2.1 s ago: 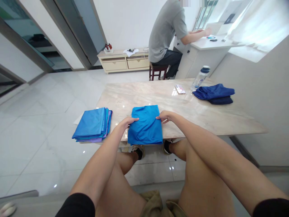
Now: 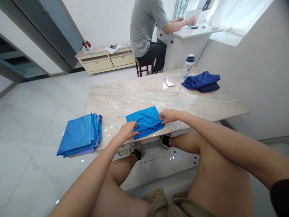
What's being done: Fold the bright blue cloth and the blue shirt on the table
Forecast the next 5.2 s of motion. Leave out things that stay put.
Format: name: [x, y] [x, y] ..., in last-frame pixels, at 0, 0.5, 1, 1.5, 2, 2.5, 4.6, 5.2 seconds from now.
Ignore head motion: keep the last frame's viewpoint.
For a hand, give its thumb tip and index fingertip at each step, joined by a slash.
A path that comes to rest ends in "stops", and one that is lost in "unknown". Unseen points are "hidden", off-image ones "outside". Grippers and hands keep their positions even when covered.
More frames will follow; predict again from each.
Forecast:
bright blue cloth: [145, 122] [146, 121] [146, 122] [146, 123] [146, 123] [147, 123] [195, 107] [197, 108]
left hand: [138, 133]/[136, 129] [139, 140]/[136, 139] [138, 137]/[137, 135] [141, 126]/[141, 126] [142, 124]/[140, 116] [146, 129]/[143, 123] [147, 140]/[146, 135] [127, 132]/[128, 131]
right hand: [163, 124]/[161, 121] [171, 126]/[171, 125] [167, 126]/[165, 124] [158, 115]/[158, 114] [145, 122]/[143, 114] [155, 117]/[155, 110] [206, 120]/[213, 121] [173, 111]/[176, 113]

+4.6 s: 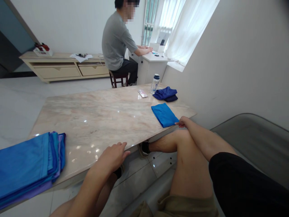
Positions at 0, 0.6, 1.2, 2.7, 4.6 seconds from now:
blue marathon T-shirt: [23, 166] [23, 166] [19, 166] [81, 94] [121, 122]
left hand: [127, 151]/[125, 147] [104, 148]/[104, 146] [46, 163]/[47, 163] unknown
right hand: [173, 124]/[177, 124] [149, 120]/[151, 121] [102, 149]/[103, 145] [120, 109]/[116, 101] [92, 132]/[76, 135]

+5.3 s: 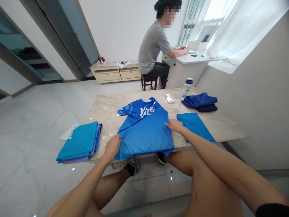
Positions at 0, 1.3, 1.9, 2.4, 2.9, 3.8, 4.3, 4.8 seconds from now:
blue marathon T-shirt: [145, 128] [139, 144] [136, 145] [143, 143] [144, 135] [143, 130] stops
left hand: [121, 140]/[120, 140] [130, 146]/[132, 136] [127, 144]/[130, 134] [129, 137]/[129, 129] [130, 129]/[129, 123] [134, 133]/[131, 127] [136, 144]/[134, 143] [132, 141]/[132, 142]
right hand: [165, 123]/[169, 124] [150, 128]/[149, 129] [155, 140]/[155, 137] [180, 127]/[180, 124] [175, 114]/[176, 113] [173, 108]/[174, 109] unknown

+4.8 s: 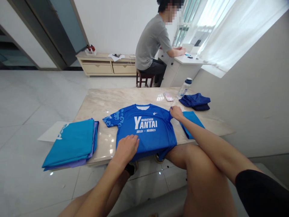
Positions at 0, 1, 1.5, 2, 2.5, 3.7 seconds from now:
blue marathon T-shirt: [146, 130] [146, 134] [145, 134] [145, 134] [146, 134] [143, 120]
left hand: [137, 140]/[136, 141] [119, 129]/[119, 128] [106, 127]/[102, 127] [107, 118]/[105, 122] [129, 112]/[127, 111] [121, 89]/[118, 89]
right hand: [168, 109]/[169, 111] [159, 115]/[160, 118] [159, 118]/[159, 121] [159, 119]/[158, 122] [164, 115]/[164, 118] unknown

